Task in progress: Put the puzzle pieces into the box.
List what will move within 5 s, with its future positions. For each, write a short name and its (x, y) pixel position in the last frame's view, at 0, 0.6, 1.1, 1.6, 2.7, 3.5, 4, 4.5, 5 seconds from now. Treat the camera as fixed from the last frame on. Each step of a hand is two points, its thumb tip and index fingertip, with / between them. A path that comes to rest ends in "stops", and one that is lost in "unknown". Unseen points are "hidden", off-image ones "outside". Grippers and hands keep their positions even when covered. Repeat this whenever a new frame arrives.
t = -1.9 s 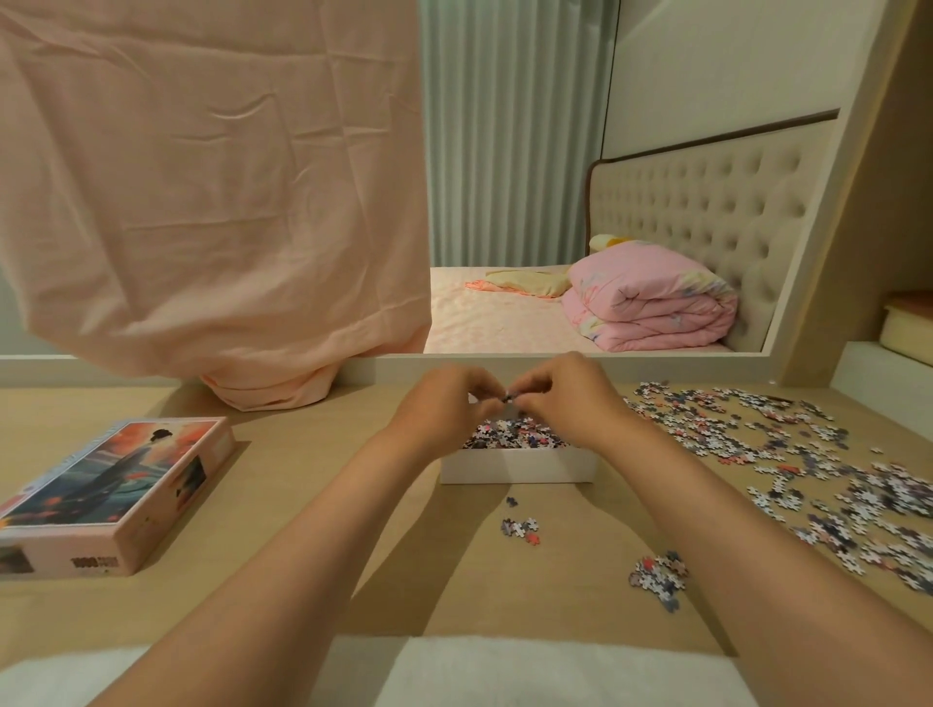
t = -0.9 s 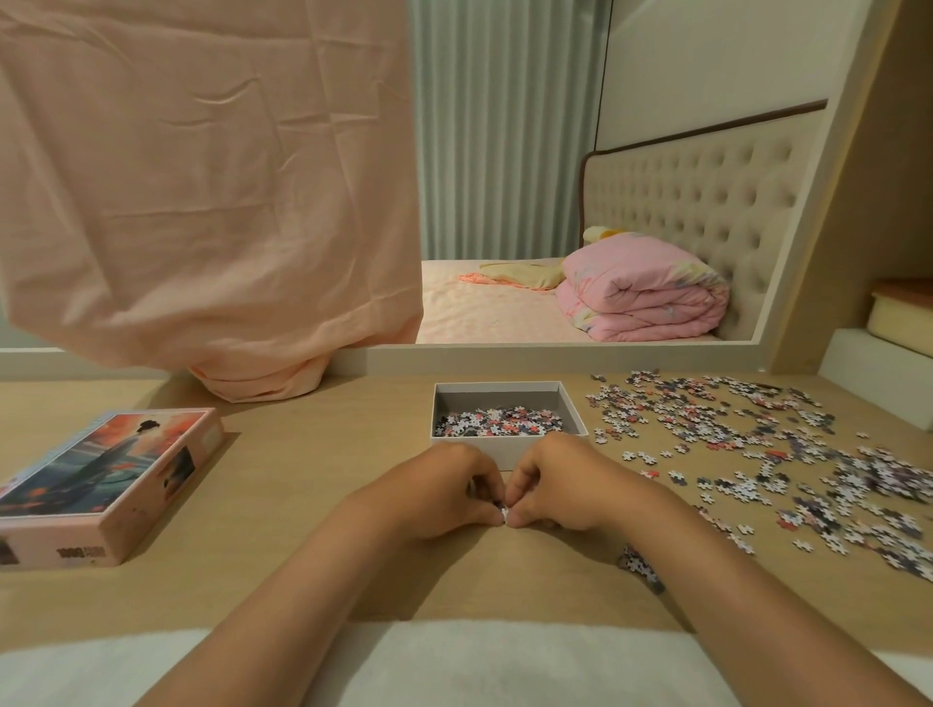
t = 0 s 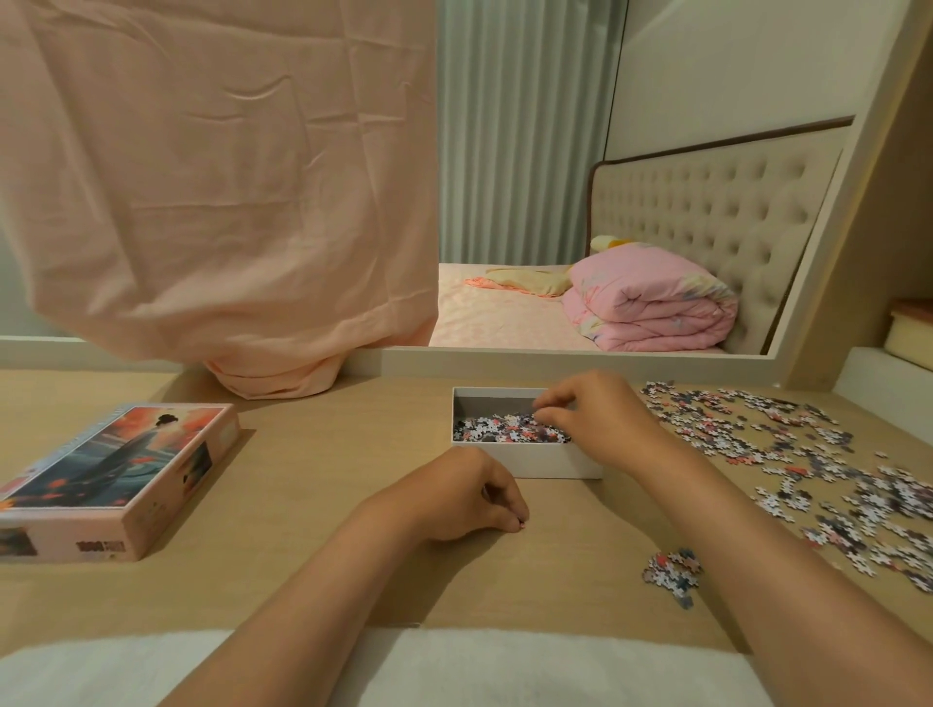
pile of puzzle pieces: (674, 573) (674, 573) (716, 545) (729, 551) (698, 533) (756, 557) (652, 532) (624, 533) (646, 535)
left hand: (518, 523)/(527, 515) (509, 406)/(514, 410) (634, 452)/(639, 436) (742, 577)/(694, 468) (650, 432)/(656, 403) (772, 622)/(743, 487) (684, 546)/(676, 510) (625, 576)/(598, 475) (683, 569)/(654, 465)
right hand: (537, 415)/(534, 412) (542, 426)/(538, 432) (678, 459)/(674, 440) (701, 514)/(681, 456) (659, 470)/(626, 472) (783, 503)/(801, 476) (649, 487)/(632, 485) (661, 467)/(667, 440) (624, 481)/(608, 450)

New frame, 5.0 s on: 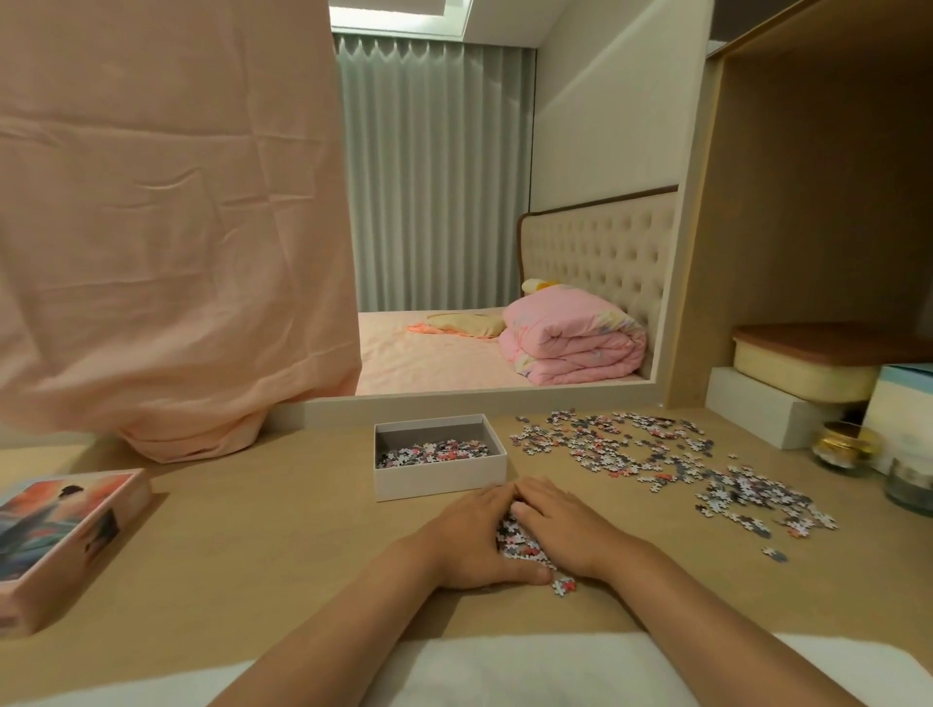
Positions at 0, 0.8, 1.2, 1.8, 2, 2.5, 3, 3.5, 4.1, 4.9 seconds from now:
pile of puzzle pieces: (525, 545) (434, 553) (443, 550) (443, 550) (444, 540) (440, 525) (443, 455) (449, 558) (439, 549) (432, 544)
left hand: (552, 571)/(536, 484) (453, 532)/(449, 476) (397, 471)/(414, 432) (430, 517)/(432, 492) (434, 545)/(436, 511) (426, 504)/(435, 503) (428, 441)/(437, 443) (407, 464)/(419, 452) (428, 565)/(431, 507) (418, 543)/(425, 526)
right hand: (512, 501)/(503, 476) (441, 496)/(427, 507) (468, 457)/(449, 440) (447, 515)/(436, 488) (438, 557)/(438, 497) (443, 520)/(437, 510) (457, 449)/(443, 429) (434, 474)/(418, 467) (432, 578)/(423, 512) (424, 554)/(425, 527)

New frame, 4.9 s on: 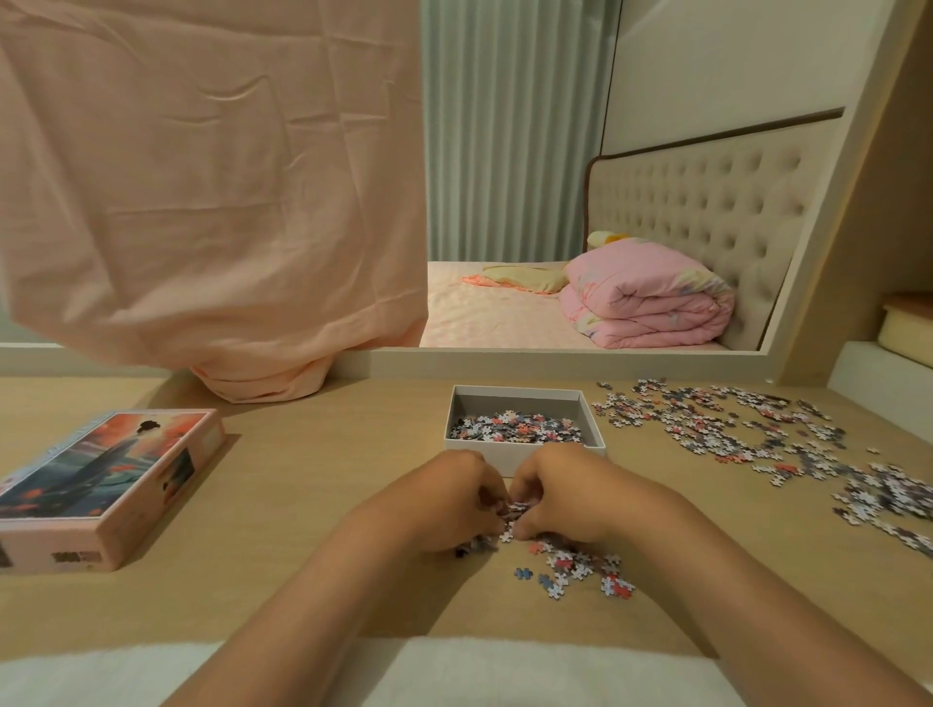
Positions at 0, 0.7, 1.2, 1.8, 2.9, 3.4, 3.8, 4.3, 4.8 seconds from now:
pile of puzzle pieces: (513, 519) (543, 543) (543, 543) (561, 542) (516, 506) (515, 393) (510, 535) (518, 531) (519, 530)
left hand: (502, 518)/(508, 500) (520, 402)/(523, 383) (514, 448)/(524, 421) (567, 593)/(553, 490) (516, 516)/(512, 486) (517, 404)/(513, 396) (506, 405)/(517, 402) (507, 525)/(507, 480) (493, 552)/(499, 495)
right hand: (510, 533)/(508, 500) (534, 405)/(525, 398) (550, 418)/(537, 401) (603, 595)/(558, 484) (512, 517)/(511, 492) (521, 402)/(524, 399) (537, 403)/(528, 412) (581, 491)/(556, 494) (573, 506)/(562, 529)

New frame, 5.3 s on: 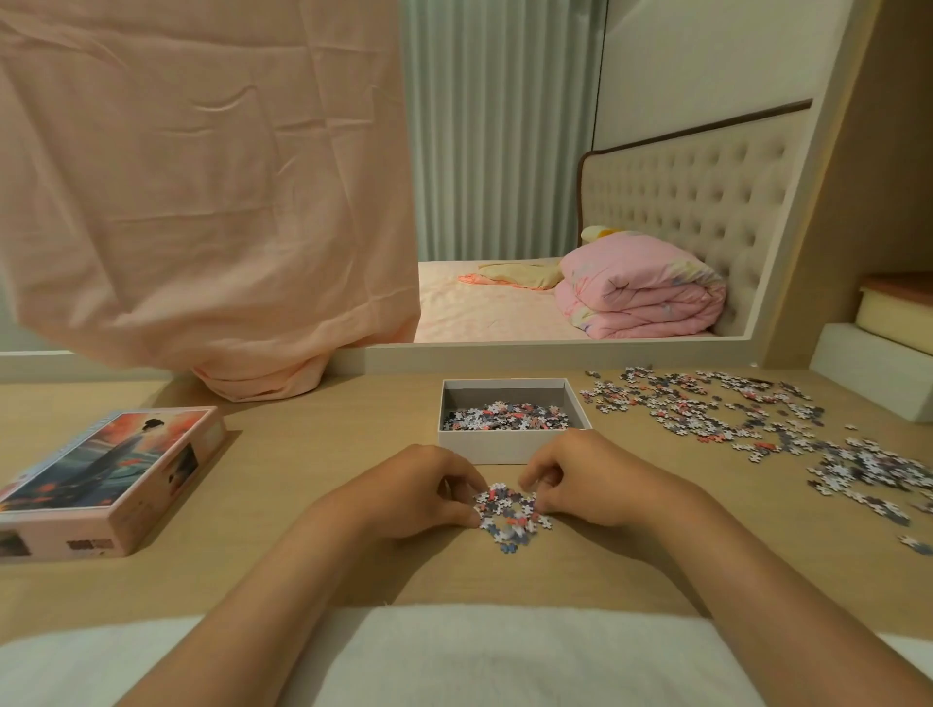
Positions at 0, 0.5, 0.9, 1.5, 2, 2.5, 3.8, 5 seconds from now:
pile of puzzle pieces: (509, 515) (503, 503) (507, 501) (499, 486) (506, 409) (507, 499) stops
left hand: (485, 518)/(491, 483) (495, 511)/(494, 462) (502, 517)/(496, 485) (505, 493)/(498, 480) (505, 401)/(501, 389) (500, 525)/(491, 485) (500, 506)/(507, 486) (489, 398)/(496, 391)
right hand: (534, 501)/(515, 483) (495, 540)/(505, 485) (501, 533)/(517, 503) (511, 501)/(510, 488) (513, 409)/(502, 394) (524, 481)/(498, 470) (495, 519)/(496, 497) (523, 398)/(512, 387)

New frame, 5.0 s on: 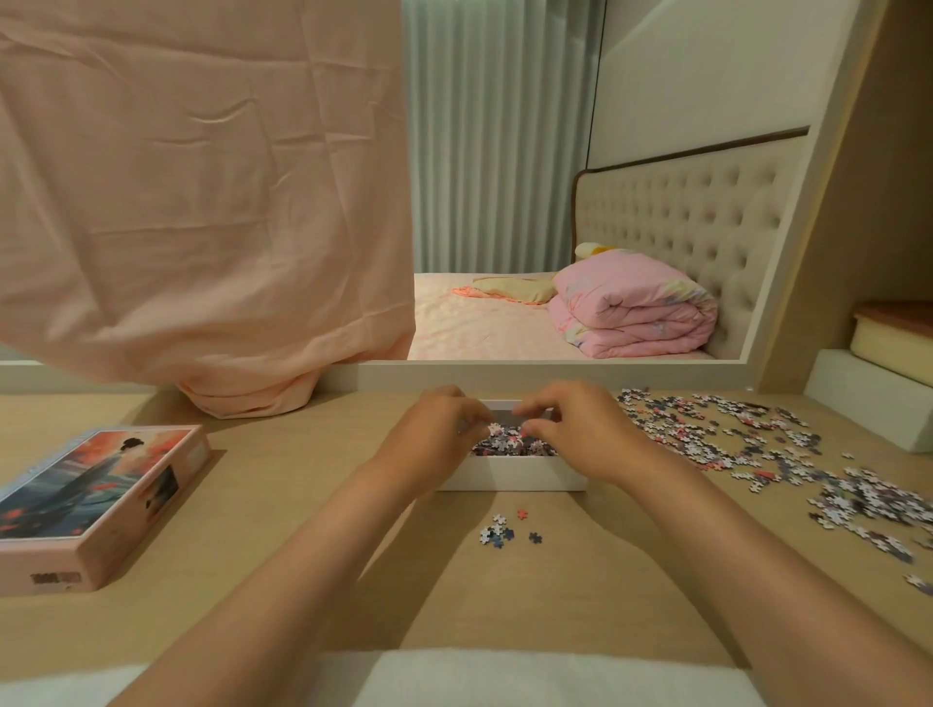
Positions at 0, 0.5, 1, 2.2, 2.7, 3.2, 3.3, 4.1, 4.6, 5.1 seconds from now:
pile of puzzle pieces: (504, 532) (507, 531) (496, 534) (503, 420) hidden hidden hidden hidden hidden hidden
large pile of puzzle pieces: (872, 504) (872, 504) (872, 504) (872, 504) (872, 504) (872, 504) (872, 504) (872, 504) (928, 504) (825, 498)
left hand: (486, 424)/(493, 415) (508, 544)/(515, 516) (491, 542)/(500, 520) (500, 416)/(504, 411) (462, 495)/(472, 489) (467, 517)/(476, 517) (470, 514)/(477, 514) (551, 424)/(548, 409) (765, 483)/(729, 428) (777, 479)/(738, 446)
right hand: (521, 424)/(510, 413) (522, 531)/(511, 516) (496, 541)/(494, 523) (507, 421)/(508, 421) (501, 532)/(491, 519) (522, 423)/(515, 414) (524, 433)/(517, 418) (548, 440)/(558, 405) (784, 474)/(796, 443) (784, 458)/(763, 456)

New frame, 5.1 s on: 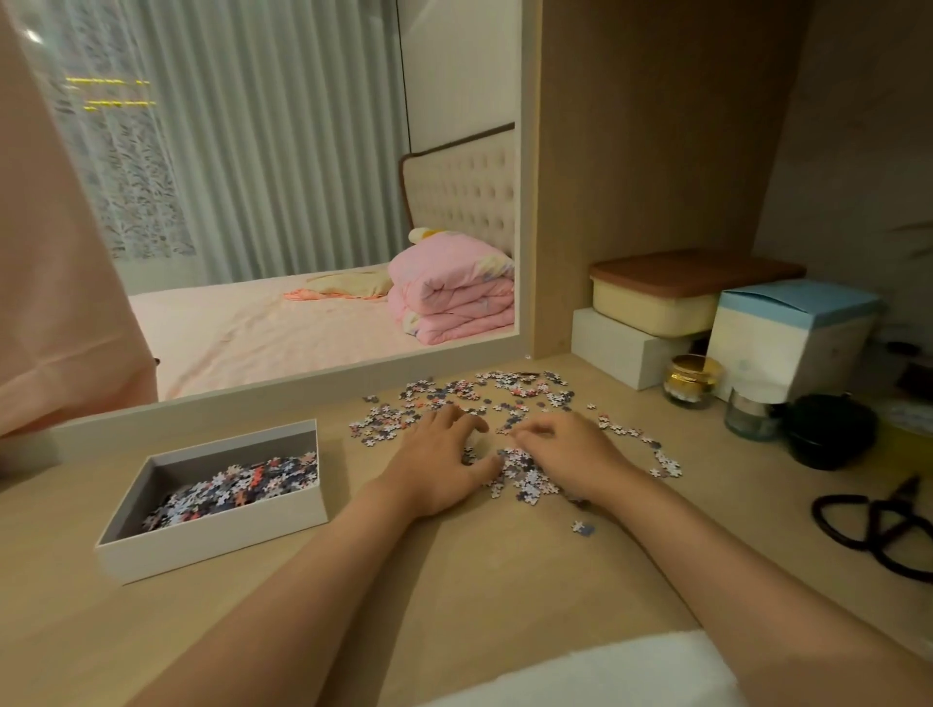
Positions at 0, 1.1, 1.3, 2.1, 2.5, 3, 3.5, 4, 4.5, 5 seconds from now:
large pile of puzzle pieces: (525, 472) (536, 491) (513, 511) (417, 552) (378, 560) (342, 591) (327, 578) (214, 632) (193, 631) (208, 613)
left hand: (508, 455)/(489, 425) (526, 464)/(501, 428) (525, 496)/(504, 439) (441, 601)/(419, 482) (290, 519)/(309, 457) (288, 488)/(305, 437) (351, 637)/(356, 501) (191, 570)/(230, 534) (187, 538)/(198, 472) (155, 524)/(189, 477)
right hand: (516, 431)/(505, 431) (564, 447)/(583, 415) (500, 463)/(508, 426) (421, 514)/(451, 464) (371, 476)/(397, 441) (316, 515)/(330, 482) (317, 550)/(362, 485) (223, 562)/(235, 531) (163, 600)/(201, 537) (203, 480)/(207, 457)

